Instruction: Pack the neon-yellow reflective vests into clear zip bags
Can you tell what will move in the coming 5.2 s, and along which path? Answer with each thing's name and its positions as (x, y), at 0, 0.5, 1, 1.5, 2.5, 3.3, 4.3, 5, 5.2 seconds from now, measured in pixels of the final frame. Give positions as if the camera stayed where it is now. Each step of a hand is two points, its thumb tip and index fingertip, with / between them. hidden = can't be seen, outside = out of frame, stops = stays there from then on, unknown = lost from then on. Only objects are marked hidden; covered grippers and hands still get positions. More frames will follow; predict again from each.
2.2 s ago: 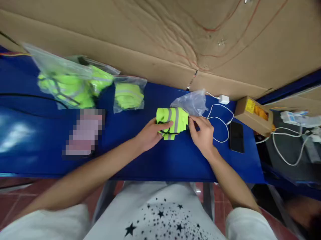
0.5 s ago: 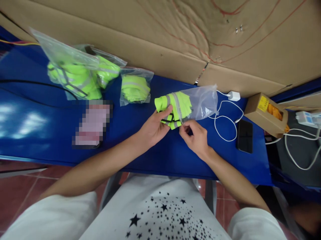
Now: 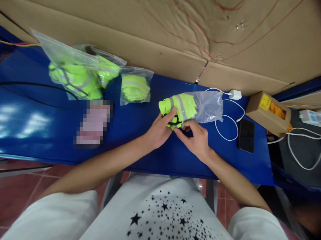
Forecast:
neon-yellow reflective vest: (178, 109) (178, 107) (182, 108) (188, 112) (173, 112) (181, 111) (179, 111) (190, 137) (190, 139)
clear zip bag: (203, 107) (202, 93) (192, 88) (191, 82) (156, 86) (180, 108) (179, 111) (192, 136) (191, 139)
left hand: (181, 107)/(183, 108) (184, 120)/(171, 102) (186, 120)/(173, 108) (184, 128)/(174, 113) (185, 120)/(181, 106) (195, 130)/(194, 129) (192, 124)/(193, 135) (187, 155)/(196, 130) (189, 151)/(204, 135)
right hand: (177, 129)/(183, 130) (186, 123)/(192, 129) (194, 115)/(193, 118) (188, 121)/(196, 115) (186, 124)/(194, 118) (187, 126)/(196, 109) (186, 131)/(189, 119) (196, 135)/(196, 123) (203, 137)/(195, 127)

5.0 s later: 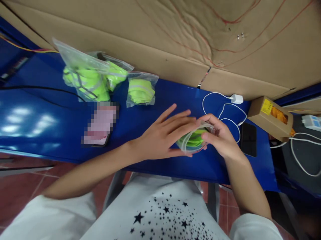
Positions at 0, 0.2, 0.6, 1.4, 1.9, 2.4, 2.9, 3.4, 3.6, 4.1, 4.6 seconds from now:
neon-yellow reflective vest: (193, 139) (193, 141) (188, 150) (176, 140) (177, 139) (176, 139) (176, 138) (177, 138) (176, 138) (177, 144) (170, 142)
clear zip bag: (195, 138) (194, 141) (193, 151) (177, 135) (177, 136) (176, 136) (176, 135) (176, 135) (176, 135) (177, 142) (171, 139)
phone with pink screen: (101, 125) (101, 125) (101, 125) (101, 125) (101, 125) (101, 125) (105, 122) (107, 122) (119, 118) stops
left hand: (190, 156)/(199, 132) (193, 152)/(206, 136) (205, 163)/(210, 144) (174, 109)/(183, 121) (91, 100)/(94, 97) (90, 95)/(89, 87) (117, 116)/(87, 95) (118, 118)/(90, 101) (128, 114)/(106, 97) (183, 132)/(180, 114) (172, 115)/(178, 117)
right hand: (199, 136)/(199, 126) (205, 139)/(197, 129) (195, 145)/(204, 142) (200, 122)/(200, 127) (197, 121)/(197, 127) (197, 121)/(197, 128) (196, 122)/(196, 128) (196, 122)/(196, 128) (196, 122)/(196, 128) (197, 131)/(195, 132) (193, 122)/(190, 124)

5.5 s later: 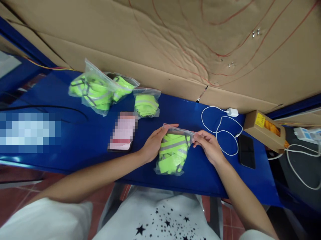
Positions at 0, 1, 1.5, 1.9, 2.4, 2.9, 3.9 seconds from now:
neon-yellow reflective vest: (174, 153) (168, 171) (169, 165) (171, 161) (171, 162) (173, 166) (173, 168)
clear zip bag: (174, 150) (170, 168) (170, 161) (172, 158) (172, 159) (174, 162) (173, 166)
left hand: (170, 124)/(178, 126) (183, 145)/(188, 139) (178, 135)/(183, 139) (174, 129)/(180, 134) (175, 130)/(181, 134) (177, 134)/(184, 137) (180, 141)/(181, 144)
right hand: (194, 135)/(194, 138) (189, 161)/(189, 160) (191, 144)/(187, 147) (190, 143)/(193, 147) (190, 144)/(191, 146) (188, 144)/(191, 147) (184, 145)/(184, 147)

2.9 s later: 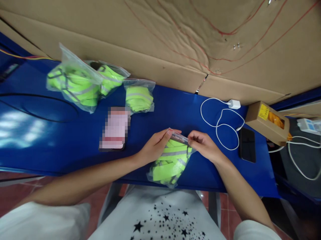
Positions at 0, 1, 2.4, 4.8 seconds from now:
neon-yellow reflective vest: (171, 161) (171, 164) (173, 126) (107, 81)
clear zip bag: (172, 158) (171, 161) (175, 121) (106, 75)
bagged neon vest with black buckles: (59, 79) (59, 79) (59, 79) (62, 73)
left hand: (173, 130)/(181, 133) (177, 137)/(178, 140) (171, 130)/(160, 99) (66, 70)/(60, 68)
right hand: (186, 141)/(189, 143) (182, 142)/(182, 143) (209, 122)/(202, 118) (181, 95)/(180, 94)

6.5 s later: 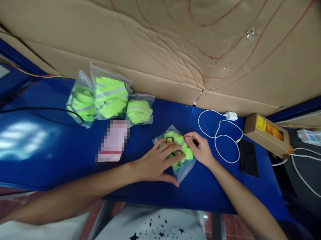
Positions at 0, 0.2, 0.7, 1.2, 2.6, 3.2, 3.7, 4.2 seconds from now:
bagged neon vest with black buckles: (177, 152) (175, 150) (175, 137) (175, 137) (173, 134) (175, 135) (170, 126) (180, 105)
left hand: (179, 175)/(184, 156) (177, 163)/(181, 149) (177, 166)/(174, 160) (173, 159)/(175, 159) (172, 155)/(177, 154) (171, 153)/(172, 155) (153, 132)/(154, 136) (155, 135)/(156, 125)
right hand: (188, 137)/(185, 138) (190, 149)/(186, 140) (178, 156)/(177, 155) (179, 160)/(175, 159) (174, 156)/(179, 154) (178, 158)/(181, 160) (194, 134)/(179, 134) (192, 89)/(196, 77)

